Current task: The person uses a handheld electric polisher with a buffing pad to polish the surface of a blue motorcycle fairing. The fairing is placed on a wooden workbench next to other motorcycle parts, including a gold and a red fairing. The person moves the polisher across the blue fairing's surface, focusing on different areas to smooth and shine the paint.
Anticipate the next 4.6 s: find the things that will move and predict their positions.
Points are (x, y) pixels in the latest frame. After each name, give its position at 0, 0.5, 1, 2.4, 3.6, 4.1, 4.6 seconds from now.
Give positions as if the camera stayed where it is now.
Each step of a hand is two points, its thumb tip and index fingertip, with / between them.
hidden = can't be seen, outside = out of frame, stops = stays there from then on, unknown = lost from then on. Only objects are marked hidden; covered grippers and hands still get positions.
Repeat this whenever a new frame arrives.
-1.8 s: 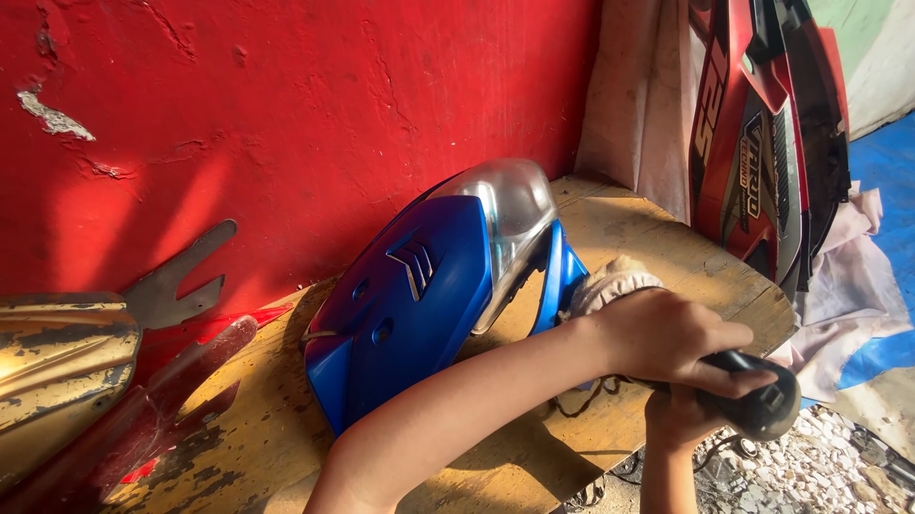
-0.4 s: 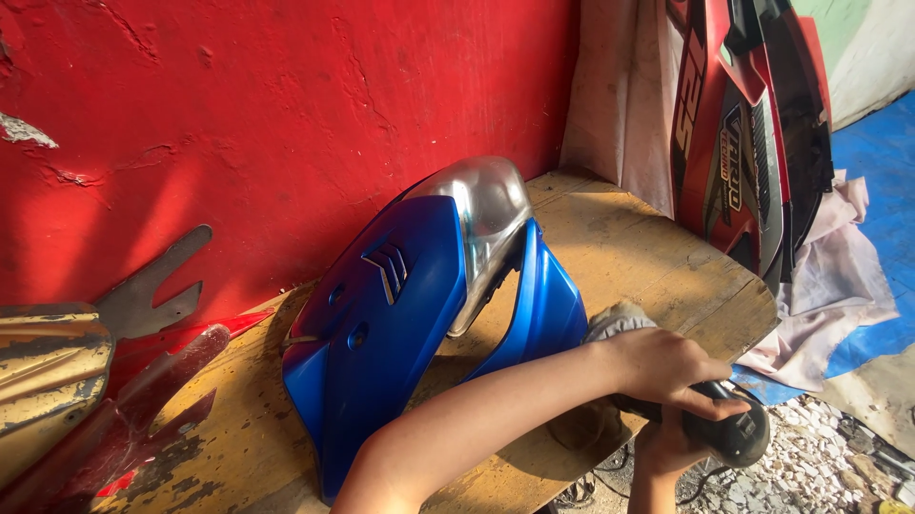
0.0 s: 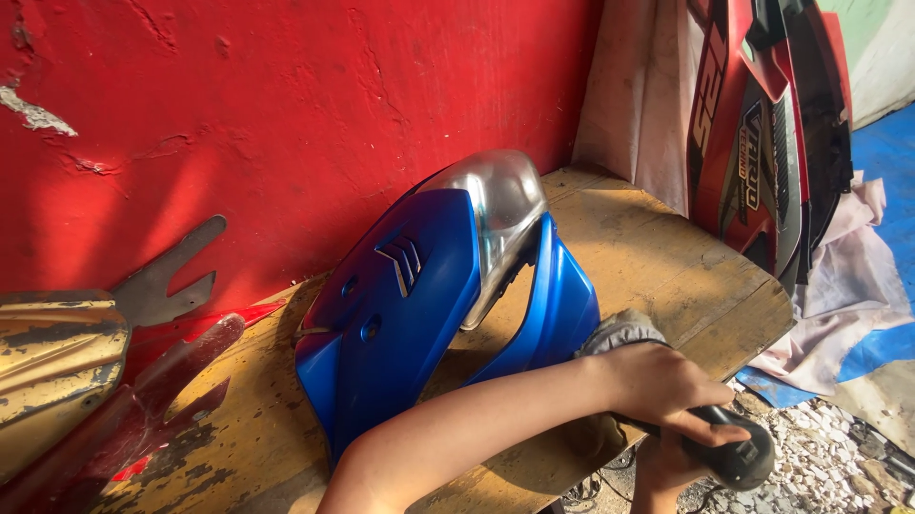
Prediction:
black electric polisher with wool buffing pad: (686, 411) (672, 407) (645, 380) (511, 258) (499, 308) (506, 351) (527, 376)
left hand: (725, 449)/(692, 405) (699, 448)/(700, 404) (639, 408)/(639, 373) (468, 212)/(468, 223) (444, 304)/(442, 294) (468, 386)/(474, 345) (447, 435)/(447, 390)
right hand: (669, 404)/(715, 408) (674, 404)/(720, 397) (630, 375)/(703, 378) (490, 267)/(560, 220) (488, 318)/(508, 275) (501, 356)/(570, 339) (559, 369)/(581, 344)

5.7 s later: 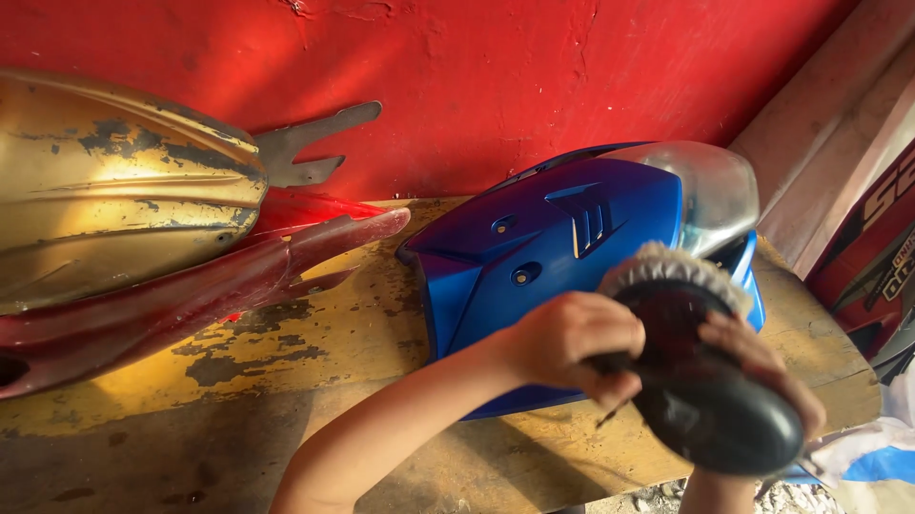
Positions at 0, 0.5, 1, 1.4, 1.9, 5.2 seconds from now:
black electric polisher with wool buffing pad: (693, 368) (644, 328) (602, 337) (537, 347) (502, 366) (527, 415)
left hand: (635, 391)/(614, 356) (578, 327)/(566, 318) (531, 338)/(529, 332) (461, 355)/(475, 350) (418, 387)/(444, 375) (467, 484)/(456, 483)
right hand: (704, 380)/(748, 364) (611, 345)/(673, 296) (570, 360)/(618, 304) (523, 365)/(550, 313) (493, 385)/(506, 340) (566, 432)/(570, 436)

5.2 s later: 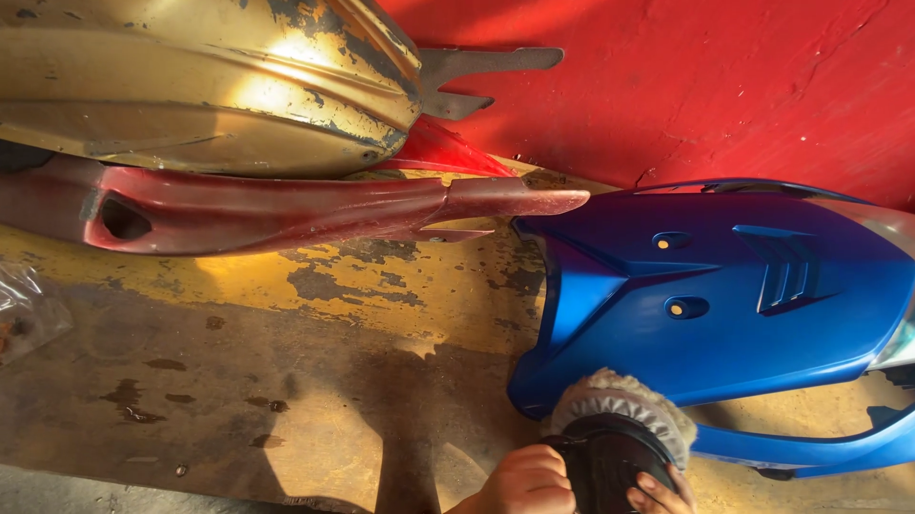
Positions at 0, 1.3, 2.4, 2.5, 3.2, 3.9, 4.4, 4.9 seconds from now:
black electric polisher with wool buffing pad: (618, 460) (541, 418) (548, 416) (542, 422) (641, 443) (776, 500) outside outside
left hand: outside/(551, 511) (447, 419)/(485, 437) (444, 420)/(482, 440) (438, 422)/(464, 439) (518, 432)/(564, 444) (680, 466)/(645, 466) outside outside
right hand: (632, 486)/(636, 492) (530, 469)/(523, 404) (546, 485)/(544, 408) (542, 490)/(539, 411) (641, 507)/(651, 421) (755, 501)/(828, 476) outside outside

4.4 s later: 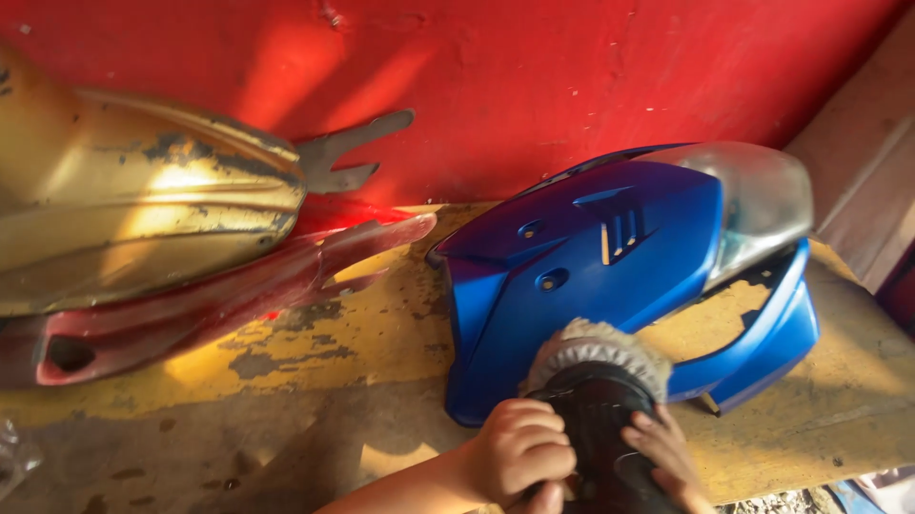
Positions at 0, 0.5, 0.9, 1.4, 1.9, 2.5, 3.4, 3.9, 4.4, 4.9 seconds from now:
black electric polisher with wool buffing pad: (603, 428) (624, 441) (636, 452) (665, 443) (690, 440) (671, 419) (599, 341) (572, 314) (575, 293) (553, 284)
left hand: (567, 484)/(544, 471) outside/(587, 502) outside/(604, 510) (648, 513)/(657, 507) (680, 508)/(691, 501) (662, 480)/(664, 468) (523, 313)/(516, 336) (492, 287)/(497, 316) (490, 267)/(503, 294) (469, 262)/(483, 288)
right hand: (650, 478)/(632, 437) (658, 503)/(670, 495) (657, 507)/(662, 497) outside/(697, 487) (715, 493)/(719, 488) (708, 473)/(709, 461) (580, 358)/(619, 312) (544, 342)/(578, 279) (557, 324)/(591, 253) (531, 315)/(566, 242)

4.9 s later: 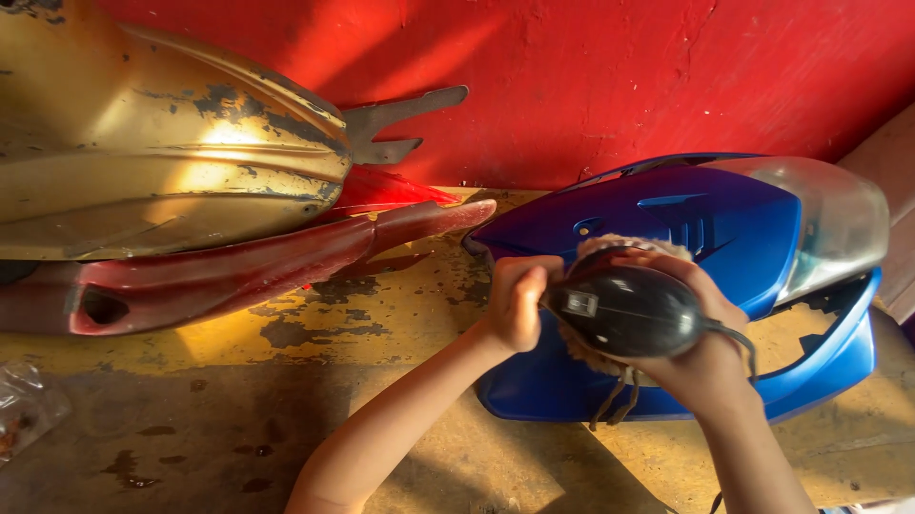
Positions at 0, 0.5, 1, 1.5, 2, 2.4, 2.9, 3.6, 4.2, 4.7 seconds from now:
black electric polisher with wool buffing pad: (626, 304) (605, 301) (576, 285) (555, 272) (547, 285) (520, 321) (508, 359) (502, 392) (558, 346) (608, 354)
left hand: (539, 271)/(543, 298) (522, 273)/(534, 299) (491, 258)/(510, 288) (478, 241)/(507, 261) (467, 263)/(483, 291) (435, 309)/(470, 330) (426, 349)/(459, 370) (416, 384)/(454, 397) (458, 333)/(500, 351) (502, 331)/(518, 356)
right hand: (598, 333)/(647, 261) (583, 336)/(621, 255) (555, 319)/(586, 240) (534, 298)/(568, 224) (523, 317)/(541, 241) (509, 339)/(505, 285) (497, 379)/(490, 327) (494, 415)/(488, 355) (543, 376)/(546, 314) (586, 386)/(607, 314)

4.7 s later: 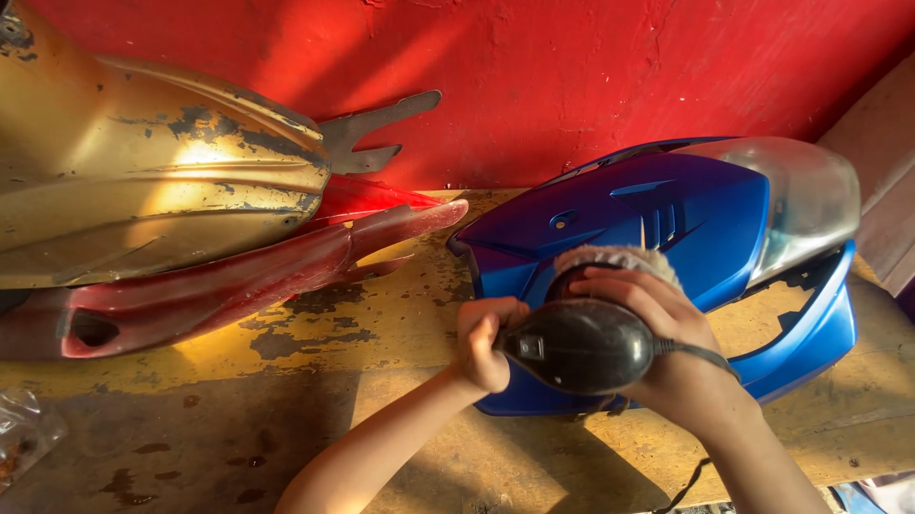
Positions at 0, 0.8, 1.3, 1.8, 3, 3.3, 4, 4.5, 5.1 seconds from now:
black electric polisher with wool buffing pad: (589, 328) (643, 328) (696, 316) (706, 292) (643, 212) (615, 200) (573, 207) (547, 206) (543, 226)
left hand: (486, 316)/(507, 340) (542, 299)/(547, 327) (606, 279)/(600, 303) (609, 252)/(608, 279) (563, 181)/(591, 195) (537, 164)/(569, 186) (501, 180)/(533, 184) (474, 176)/(504, 180) (469, 205)/(494, 217)
right hand: (569, 361)/(581, 288) (619, 366)/(652, 286) (661, 341)/(717, 277) (669, 317)/(732, 244) (618, 244)/(659, 161) (589, 221)/(633, 141) (540, 231)/(573, 162) (512, 225)/(546, 161) (517, 255)/(537, 186)

